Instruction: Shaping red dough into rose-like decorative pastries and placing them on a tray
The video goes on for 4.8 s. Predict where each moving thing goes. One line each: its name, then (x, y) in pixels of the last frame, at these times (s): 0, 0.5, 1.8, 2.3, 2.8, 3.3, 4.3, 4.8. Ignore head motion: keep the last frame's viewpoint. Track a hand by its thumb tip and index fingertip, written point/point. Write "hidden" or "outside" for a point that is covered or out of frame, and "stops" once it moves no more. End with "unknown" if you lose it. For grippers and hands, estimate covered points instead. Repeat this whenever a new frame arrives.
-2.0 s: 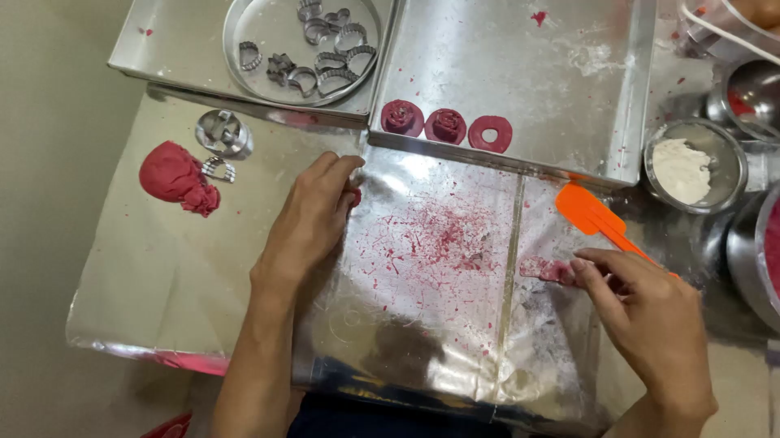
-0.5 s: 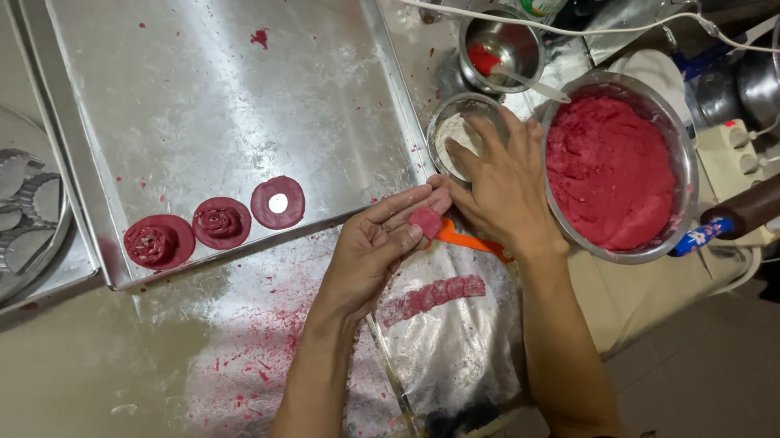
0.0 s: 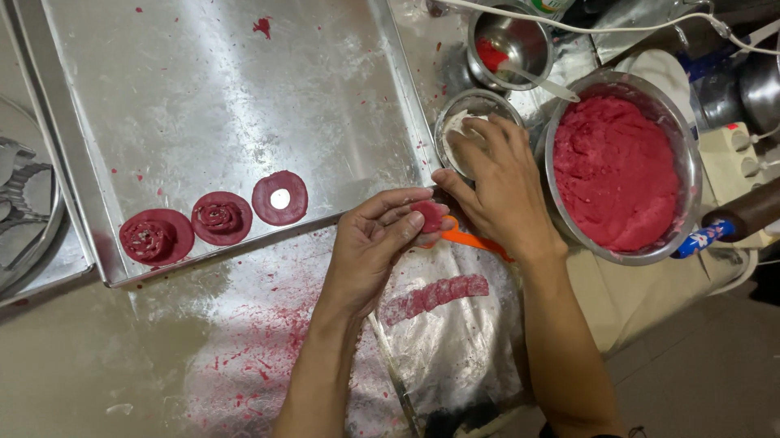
small red dough petal: (428, 217) (425, 226) (414, 191) (393, 177) (400, 173) (396, 176) (402, 183) (389, 176)
left hand: (424, 217)/(429, 190) (425, 220)/(436, 211) (397, 202)/(414, 172) (323, 187)/(391, 154) (331, 191)/(389, 155) (328, 189)/(388, 152) (338, 190)/(399, 154) (314, 187)/(382, 150)
right hand: (433, 172)/(448, 139) (435, 173)/(448, 161) (437, 183)/(455, 159) (384, 255)/(393, 173) (381, 250)/(389, 186) (399, 245)/(402, 189) (468, 171)/(428, 163) (405, 243)/(399, 172)

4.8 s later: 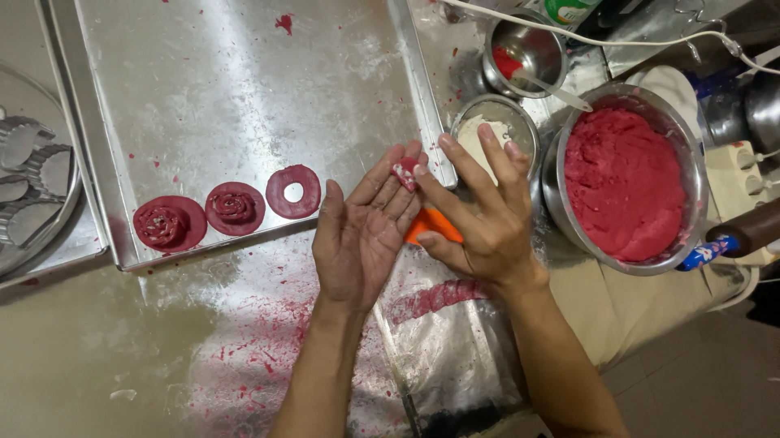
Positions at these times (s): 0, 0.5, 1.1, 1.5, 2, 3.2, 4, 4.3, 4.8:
right hand: (420, 240)/(416, 170) (418, 242)/(419, 192) (415, 250)/(426, 186) (405, 249)/(409, 171) (415, 231)/(421, 160) (422, 227)/(423, 166) (429, 223)/(428, 167) (471, 185)/(482, 146) (454, 171)/(474, 147)

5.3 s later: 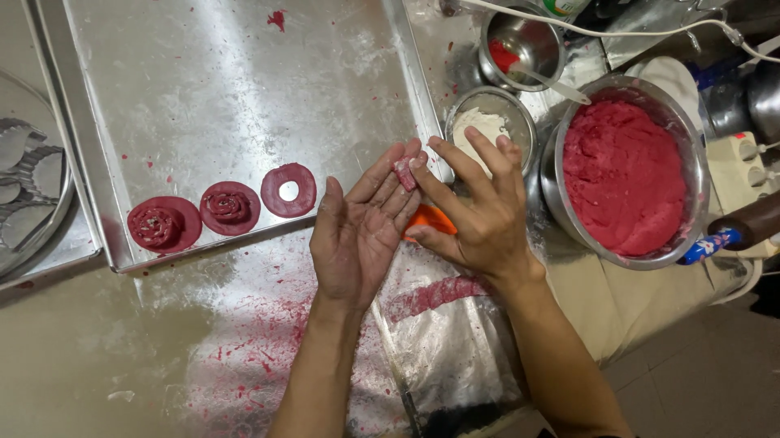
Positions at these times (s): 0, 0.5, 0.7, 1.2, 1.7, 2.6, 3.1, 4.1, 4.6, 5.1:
right hand: (410, 235)/(412, 167) (419, 224)/(423, 164) (413, 227)/(417, 168) (406, 224)/(417, 161) (415, 230)/(419, 180) (417, 238)/(416, 183) (413, 233)/(413, 169) (418, 240)/(412, 189) (406, 241)/(404, 169) (426, 233)/(423, 160)

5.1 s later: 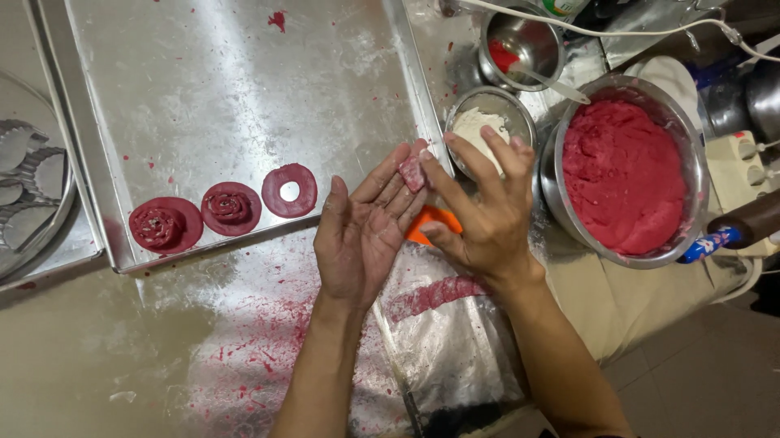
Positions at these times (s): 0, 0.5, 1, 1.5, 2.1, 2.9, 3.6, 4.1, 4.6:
small red dough petal: (412, 173) (414, 171) (415, 172) (416, 169) (416, 175) (417, 176) (413, 173) (462, 207) (540, 293)
left hand: (337, 177)/(406, 149) (337, 176)/(407, 147) (338, 177)/(408, 147) (339, 175)/(407, 147) (341, 176)/(409, 149) (343, 177)/(410, 152) (334, 180)/(405, 150) (379, 201)/(446, 168) (458, 221)/(507, 203)
right hand: (427, 233)/(423, 160) (408, 249)/(409, 188) (412, 244)/(415, 190) (412, 234)/(412, 174) (413, 224)/(426, 167) (424, 218)/(430, 152) (429, 214)/(434, 159) (452, 213)/(450, 191) (540, 290)/(537, 277)

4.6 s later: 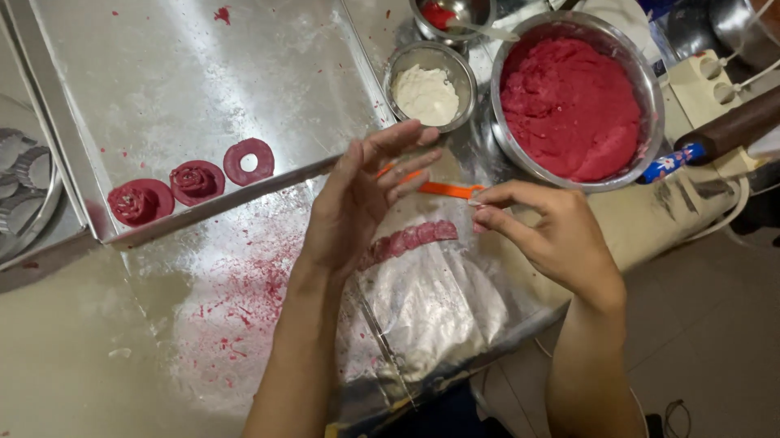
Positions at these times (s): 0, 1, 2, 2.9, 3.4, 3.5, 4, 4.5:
small red dough petal: (480, 219) (459, 231) (459, 231) (465, 227) hidden hidden hidden (461, 231)
orange plastic spatula: (433, 187) (433, 187) (433, 187) (433, 187) (411, 184) (410, 182) (417, 174) (424, 178)
left hand: (359, 142)/(419, 128) (345, 293)/(374, 274) (339, 274)/(353, 264) (334, 275)/(347, 265) (353, 272)/(345, 258) (348, 273)/(337, 259) (362, 285)/(359, 272) (355, 279)/(347, 267)
right hand: (478, 215)/(476, 204) (458, 230)/(452, 227) (457, 229)/(456, 221) (471, 227)/(465, 218) (446, 201)/(440, 182) (433, 200)/(430, 181) (448, 183)/(445, 174) (396, 294)/(390, 266)

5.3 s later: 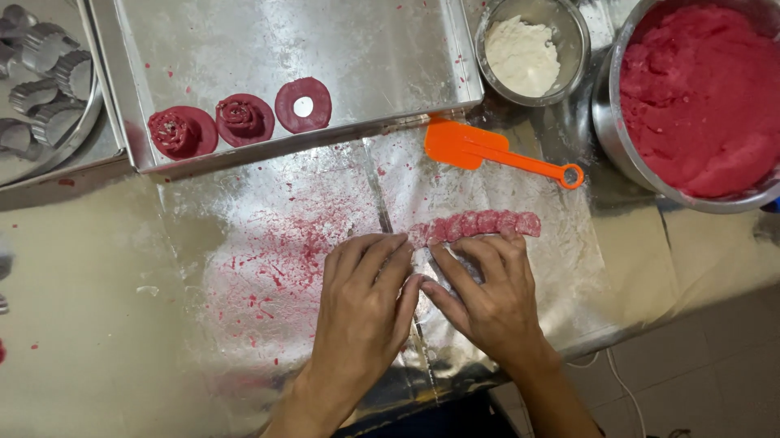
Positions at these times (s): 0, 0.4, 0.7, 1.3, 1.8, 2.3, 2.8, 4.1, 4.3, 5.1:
left hand: (420, 274)/(414, 248) (415, 250)/(411, 228) (416, 254)/(414, 236) (423, 251)/(417, 231) (412, 262)/(404, 249) (405, 258)/(401, 247) (401, 257)/(402, 251) (406, 249)/(416, 238) (402, 246)/(399, 247) (432, 252)/(438, 245)
right hand: (423, 280)/(435, 248) (423, 279)/(433, 248) (427, 280)/(434, 251) (430, 279)/(435, 251) (428, 280)/(432, 251) (426, 281)/(432, 251) (425, 281)/(431, 253) (428, 278)/(431, 249) (428, 277)/(433, 251) (445, 279)/(451, 252)

